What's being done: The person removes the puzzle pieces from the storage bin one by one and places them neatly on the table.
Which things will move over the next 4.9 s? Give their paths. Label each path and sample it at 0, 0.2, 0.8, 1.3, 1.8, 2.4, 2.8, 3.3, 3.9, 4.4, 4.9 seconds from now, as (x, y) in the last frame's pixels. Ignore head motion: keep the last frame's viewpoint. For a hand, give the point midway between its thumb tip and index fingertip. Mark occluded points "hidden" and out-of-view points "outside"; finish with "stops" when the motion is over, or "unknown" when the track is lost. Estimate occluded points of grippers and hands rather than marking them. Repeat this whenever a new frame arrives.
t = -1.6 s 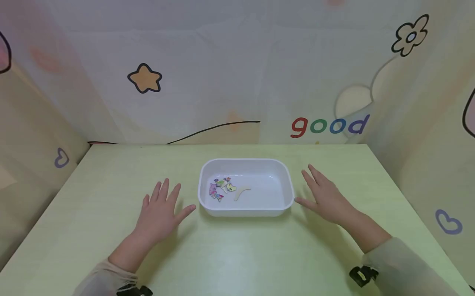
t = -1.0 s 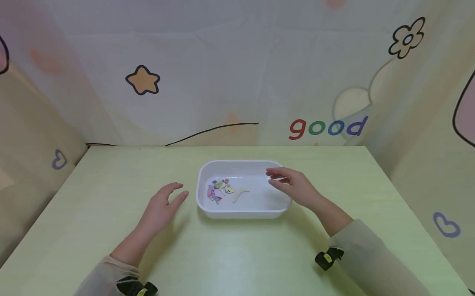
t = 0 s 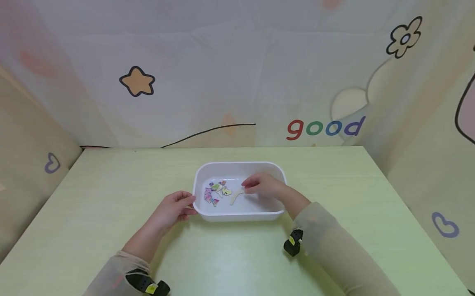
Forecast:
curved rainbow puzzle piece: (237, 195) (236, 195) (238, 197) (234, 190) (232, 186) (237, 181) (243, 177) (262, 176) (277, 176) (287, 175) (296, 176)
right hand: (246, 186) (245, 189) (247, 193) (245, 190) (243, 187) (246, 181) (254, 176) (273, 175) (286, 177) (296, 177) (304, 177)

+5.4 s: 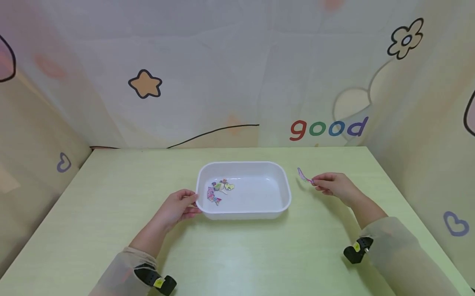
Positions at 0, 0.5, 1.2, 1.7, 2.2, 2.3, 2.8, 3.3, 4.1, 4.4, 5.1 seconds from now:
right hand: (310, 179) (310, 181) (306, 184) (301, 174) (281, 165) (277, 164) (254, 166) (234, 172) (232, 187) (233, 189) (230, 190)

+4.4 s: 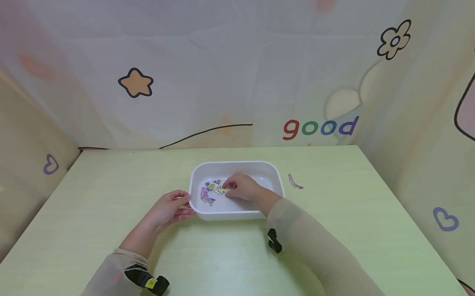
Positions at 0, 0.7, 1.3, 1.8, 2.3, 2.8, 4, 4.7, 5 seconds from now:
pale yellow balloon puzzle piece: (222, 190) (221, 193) (222, 194) (223, 187) (224, 183) (237, 182) (264, 176) (279, 175) (282, 176)
right hand: (228, 189) (224, 191) (225, 191) (226, 185) (229, 182) (239, 182) (265, 175) (279, 174) (282, 175)

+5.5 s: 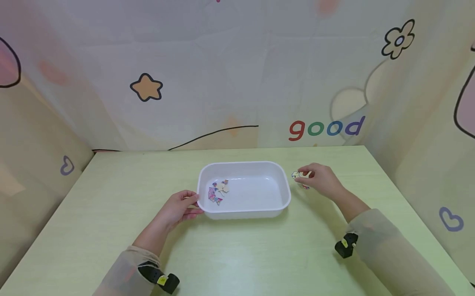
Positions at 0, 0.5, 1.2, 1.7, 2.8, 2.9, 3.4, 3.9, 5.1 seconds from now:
pale yellow balloon puzzle piece: (296, 175) (306, 177) (313, 179) stops
right hand: (296, 174) (305, 175) (310, 176) (309, 177) (309, 177) (309, 178) (310, 173) (310, 177) (236, 173)

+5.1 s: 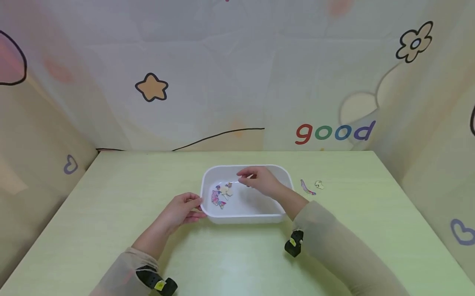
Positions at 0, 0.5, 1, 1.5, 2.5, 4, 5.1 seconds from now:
green balloon puzzle piece: hidden hidden (231, 190) (235, 192) (239, 197) (250, 187) (278, 182)
right hand: (241, 176) (232, 189) (234, 188) (238, 189) (240, 193) (252, 187) (278, 183)

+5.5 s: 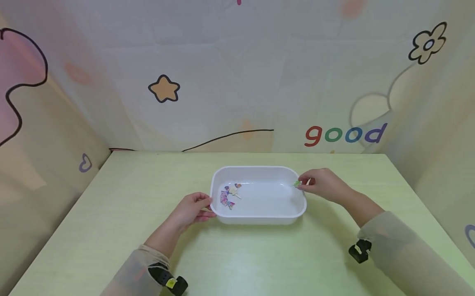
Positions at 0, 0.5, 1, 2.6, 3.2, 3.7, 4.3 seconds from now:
green balloon puzzle piece: (298, 183) (309, 184) (323, 185) (346, 190) stops
right hand: (296, 184) (307, 184) (320, 185) (343, 188) (342, 185) (329, 175) (295, 170)

